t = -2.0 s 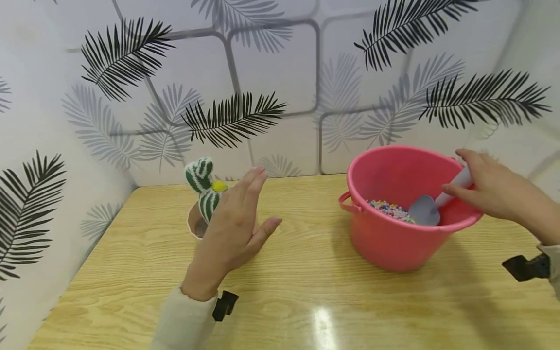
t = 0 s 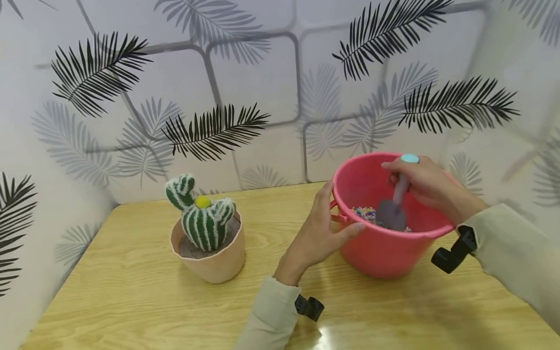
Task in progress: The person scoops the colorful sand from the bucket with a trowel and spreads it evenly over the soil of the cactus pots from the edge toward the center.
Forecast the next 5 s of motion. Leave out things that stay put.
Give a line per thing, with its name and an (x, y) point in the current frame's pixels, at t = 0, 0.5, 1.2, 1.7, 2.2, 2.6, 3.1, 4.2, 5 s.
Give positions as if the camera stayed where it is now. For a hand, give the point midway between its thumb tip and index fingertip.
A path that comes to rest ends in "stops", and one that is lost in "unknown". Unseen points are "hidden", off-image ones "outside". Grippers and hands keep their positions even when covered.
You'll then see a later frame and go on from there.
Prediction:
light blue trowel: (397, 197) (391, 194) (390, 207) (386, 197) (397, 190) (405, 184) (414, 179) (392, 179) (324, 191)
left hand: (347, 198) (347, 199) (349, 198) (351, 200) (350, 199) (349, 199) (345, 197) (308, 199) (246, 206)
right hand: (381, 171) (379, 162) (366, 190) (385, 164) (425, 149) (441, 149) (459, 149) (434, 155) (370, 160)

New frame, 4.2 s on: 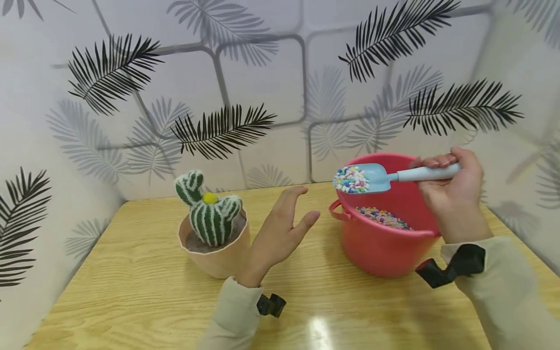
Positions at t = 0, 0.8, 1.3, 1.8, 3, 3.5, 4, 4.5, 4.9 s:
light blue trowel: (396, 177) (334, 185) (308, 189) (293, 199) (276, 211) (271, 207) (271, 204) (267, 202) (262, 203)
left hand: (312, 198) (252, 202) (209, 206) (187, 211) (202, 226) stops
right hand: (437, 155) (374, 160) (345, 165) (330, 173) (303, 182) (295, 175) (292, 169) (285, 166) (276, 167)

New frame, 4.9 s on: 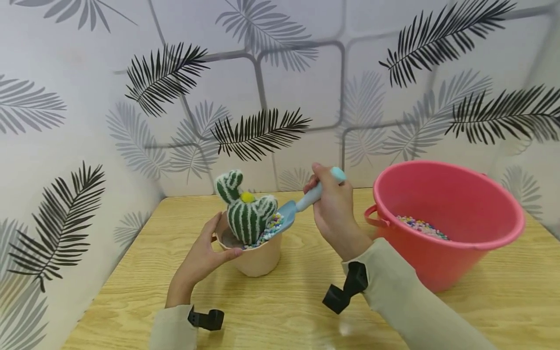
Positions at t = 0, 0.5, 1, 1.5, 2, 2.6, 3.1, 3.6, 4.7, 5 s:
light blue trowel: (300, 204) (300, 200) (301, 197) (296, 201) (313, 194) (349, 196) (389, 195) (431, 178) (466, 192) (467, 204)
right hand: (315, 169) (314, 165) (312, 164) (307, 170) (328, 160) (366, 159) (412, 154) (463, 137) (454, 158) (445, 173)

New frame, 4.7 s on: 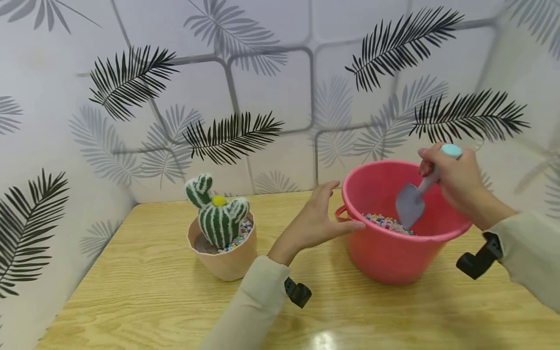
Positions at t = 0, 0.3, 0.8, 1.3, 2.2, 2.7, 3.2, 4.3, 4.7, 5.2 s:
light blue trowel: (423, 189) (425, 200) (416, 208) (405, 214) (401, 199) (418, 189) (420, 181) (384, 177) (360, 181) (336, 187)
left hand: (349, 201) (355, 202) (360, 201) (363, 201) (362, 199) (365, 198) (358, 202) (287, 193) (262, 193) (223, 201)
right hand: (411, 157) (405, 172) (389, 186) (380, 190) (434, 157) (460, 153) (474, 154) (440, 153) (411, 155) (384, 156)

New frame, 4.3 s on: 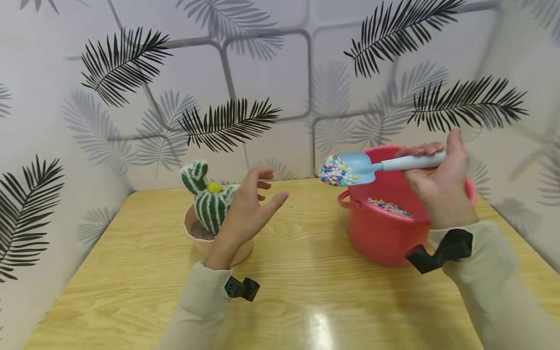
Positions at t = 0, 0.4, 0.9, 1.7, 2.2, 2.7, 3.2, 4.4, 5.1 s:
light blue trowel: (381, 166) (356, 170) (332, 176) (301, 189) (289, 206) (280, 212) (277, 213) (275, 210) (277, 208)
left hand: (283, 181) (258, 182) (218, 189) (187, 197) (197, 204) (207, 213) (206, 216) (202, 219) (208, 223)
right hand: (437, 142) (408, 144) (380, 145) (350, 155) (333, 173) (324, 180) (320, 184) (316, 182) (315, 176)

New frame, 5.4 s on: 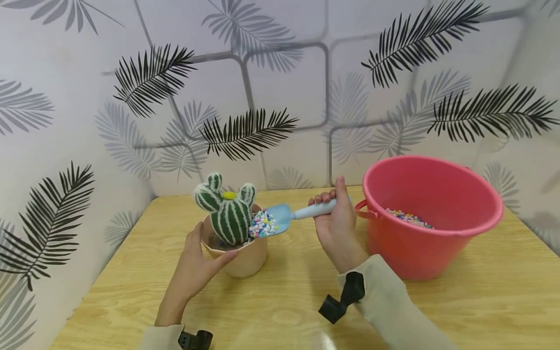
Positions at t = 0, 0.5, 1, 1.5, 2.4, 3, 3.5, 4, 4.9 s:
light blue trowel: (295, 215) (294, 211) (294, 209) (292, 205) (290, 203) (290, 202) (289, 202) (290, 200) (300, 197)
right hand: (334, 183) (329, 179) (327, 175) (319, 167) (310, 165) (303, 167) (301, 166) (303, 163) (317, 159)

